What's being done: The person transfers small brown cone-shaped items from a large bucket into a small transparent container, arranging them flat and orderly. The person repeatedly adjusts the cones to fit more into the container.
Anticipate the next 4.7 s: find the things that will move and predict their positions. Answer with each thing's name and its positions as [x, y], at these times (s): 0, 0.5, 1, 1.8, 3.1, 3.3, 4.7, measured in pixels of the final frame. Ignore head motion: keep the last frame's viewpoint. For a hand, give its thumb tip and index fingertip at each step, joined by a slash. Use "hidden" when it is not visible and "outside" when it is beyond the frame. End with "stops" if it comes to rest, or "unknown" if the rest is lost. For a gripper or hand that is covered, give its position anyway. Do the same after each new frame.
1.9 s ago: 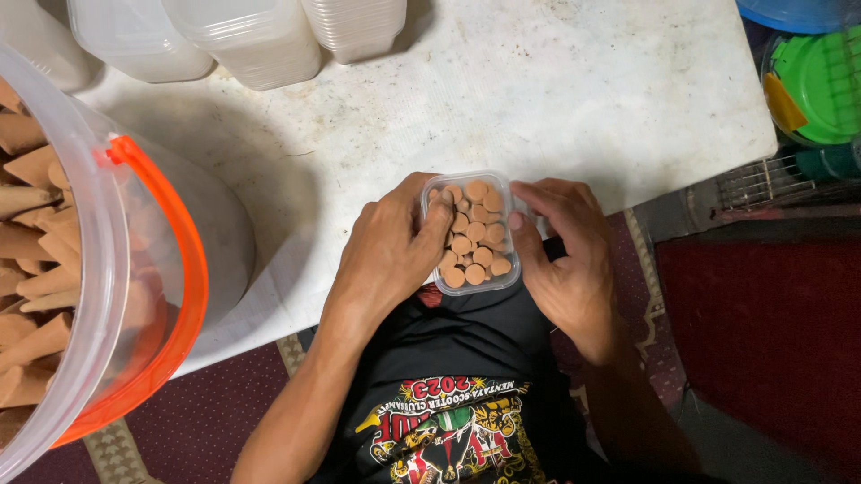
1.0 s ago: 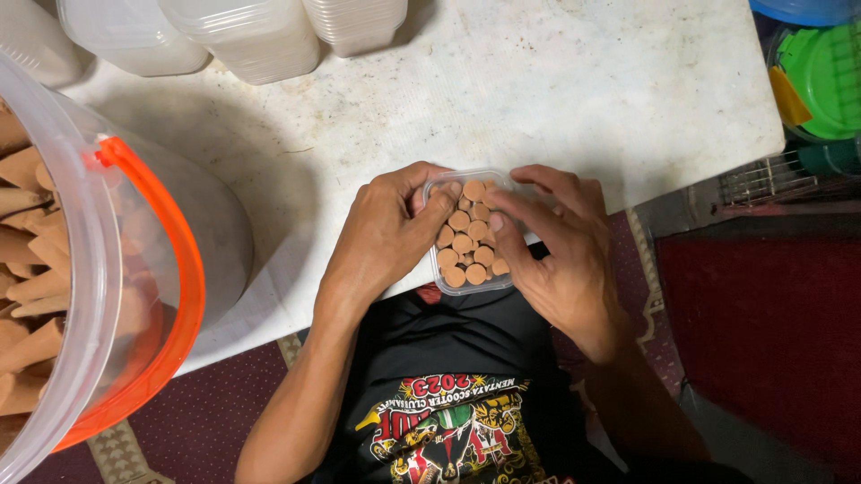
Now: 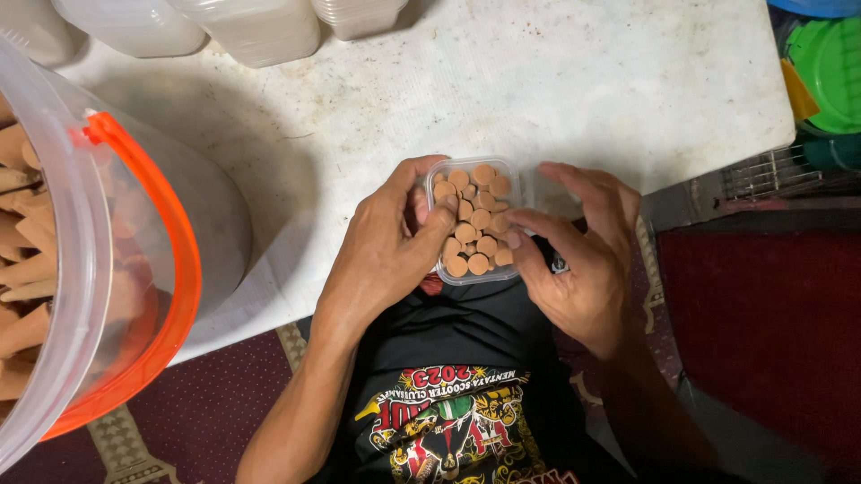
left hand: [448, 202]/[451, 170] [440, 190]/[456, 176] [429, 187]/[449, 173] [422, 184]/[441, 165] [460, 250]/[441, 223] [460, 250]/[440, 218] [488, 288]/[481, 204]
right hand: [515, 222]/[510, 217] [506, 224]/[501, 213] [492, 231]/[501, 222] [483, 233]/[498, 223] [483, 253]/[490, 233] [486, 249]/[491, 222] [481, 261]/[485, 238]

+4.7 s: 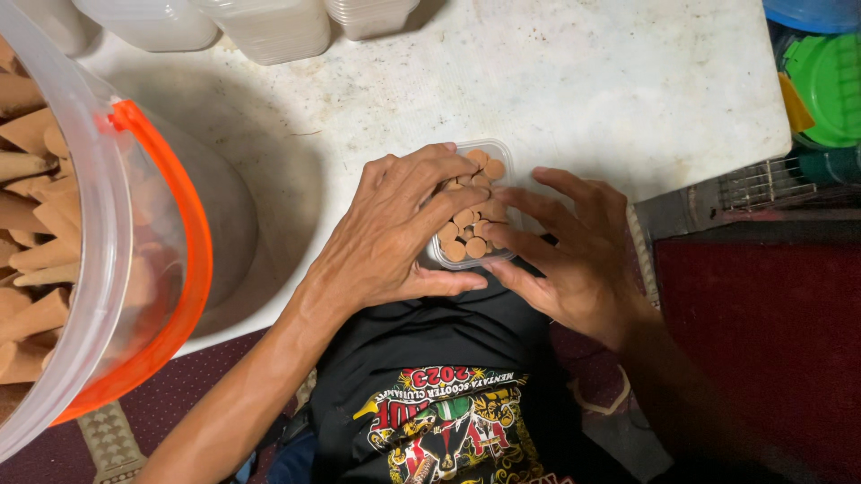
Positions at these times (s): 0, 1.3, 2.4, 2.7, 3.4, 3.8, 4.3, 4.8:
left hand: [491, 282]/[487, 198] [476, 250]/[470, 196] [469, 246]/[453, 171] [459, 253]/[441, 174] [461, 248]/[446, 199] [466, 267]/[447, 197] [450, 199]/[465, 178] [437, 190]/[451, 158]
right hand: [484, 257]/[489, 234] [501, 230]/[512, 190] [485, 246]/[507, 189] [447, 246]/[463, 180] [451, 241]/[459, 197] [488, 232]/[519, 174] [480, 203]/[477, 198] [485, 204]/[478, 182]

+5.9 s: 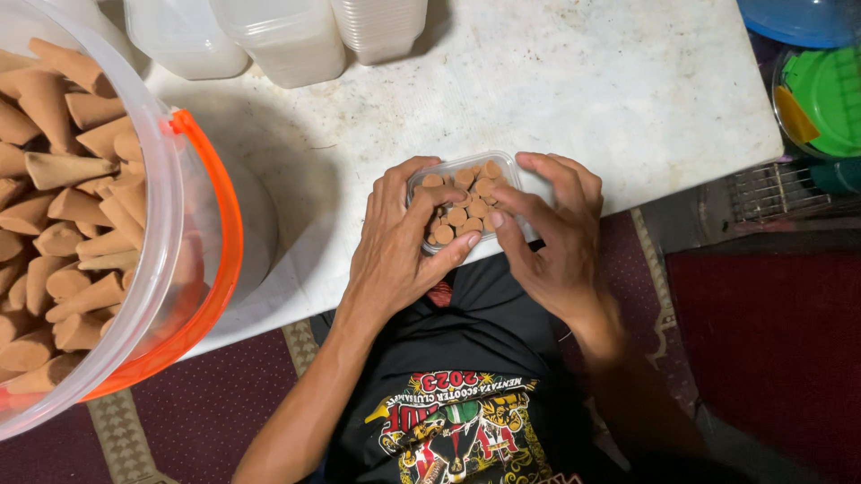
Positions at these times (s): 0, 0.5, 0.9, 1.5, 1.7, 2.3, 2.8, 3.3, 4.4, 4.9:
small clear plastic container of brown cones: [464, 206] [463, 207] [462, 204] [457, 203] [452, 202] [454, 203] [456, 202] [454, 200] [450, 203] [446, 208]
left hand: [478, 236]/[462, 196] [476, 244]/[432, 187] [473, 234]/[435, 183] [477, 241]/[427, 175] [456, 236]/[410, 165] [378, 193]/[382, 163] [452, 203]/[431, 177] [413, 200]/[418, 185] [448, 262]/[408, 181] [428, 249]/[413, 191]
right hand: [495, 211]/[489, 192] [471, 206]/[457, 183] [500, 195]/[497, 185] [504, 190]/[496, 164] [511, 195]/[504, 174] [507, 180]/[497, 158] [495, 181]/[497, 149] [463, 209]/[454, 187] [503, 200]/[500, 186] [471, 225]/[467, 221]

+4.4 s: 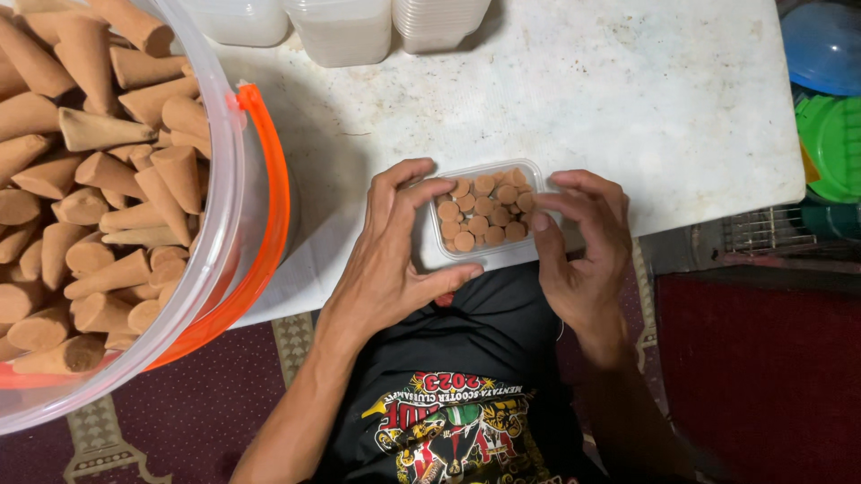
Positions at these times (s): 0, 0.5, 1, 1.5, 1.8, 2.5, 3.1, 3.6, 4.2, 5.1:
small clear plastic container of brown cones: [487, 210] [484, 215] [481, 216] [477, 214] [480, 204] [478, 203] [482, 204] [486, 208] [509, 208] [503, 201]
left hand: [478, 270]/[449, 184] [464, 256]/[455, 195] [464, 257]/[444, 193] [457, 255]/[438, 187] [463, 251]/[441, 182] [489, 244]/[474, 194] [493, 265]/[465, 171] [510, 250]/[486, 177] [524, 251]/[508, 183] [522, 249]/[516, 226]
right hand: [541, 212]/[539, 199] [504, 235]/[502, 230] [460, 205]/[465, 202] [477, 196]/[460, 197] [550, 188]/[536, 182] [530, 204]/[528, 194] [529, 200]/[522, 184] [507, 203]/[526, 197] [543, 205]/[543, 200] [540, 219]/[540, 187]

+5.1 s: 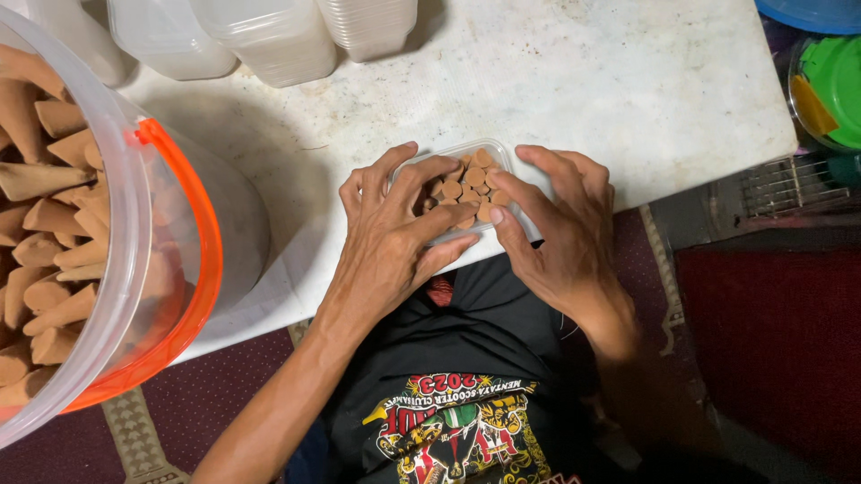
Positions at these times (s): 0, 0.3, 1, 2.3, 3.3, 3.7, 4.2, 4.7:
left hand: [477, 240]/[473, 216] [479, 236]/[475, 175] [472, 234]/[436, 145] [408, 187]/[417, 114] [421, 170]/[427, 172] [420, 179]/[425, 177] [393, 175]/[423, 172] [413, 190]/[421, 171]
right hand: [500, 207]/[494, 174] [496, 203]/[495, 173] [457, 204]/[447, 170] [465, 180]/[448, 156] [467, 191]/[461, 178] [456, 195]/[464, 191] [438, 189]/[418, 180] [510, 175]/[474, 163]

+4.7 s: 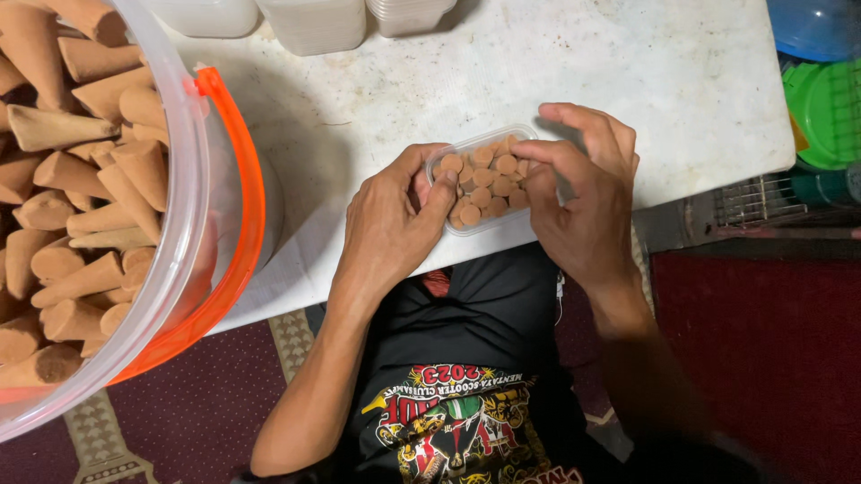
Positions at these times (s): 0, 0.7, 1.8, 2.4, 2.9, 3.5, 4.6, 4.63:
small clear plastic container of brown cones: [483, 180] [488, 180] [483, 189] [455, 196] [463, 194] [463, 191] [468, 182] [469, 183]
left hand: [448, 175]/[451, 157] [456, 180]/[449, 153] [446, 195]/[452, 156] [469, 186]/[427, 138] [475, 189]/[438, 140] [478, 187]/[439, 140] [464, 147]/[455, 118] [463, 148]/[459, 130]
right hand: [548, 167]/[512, 152] [558, 153]/[545, 130] [532, 192]/[538, 176] [505, 200]/[514, 201] [495, 189]/[526, 197] [509, 183]/[528, 188] [503, 162]/[503, 168] [502, 163]/[502, 167]

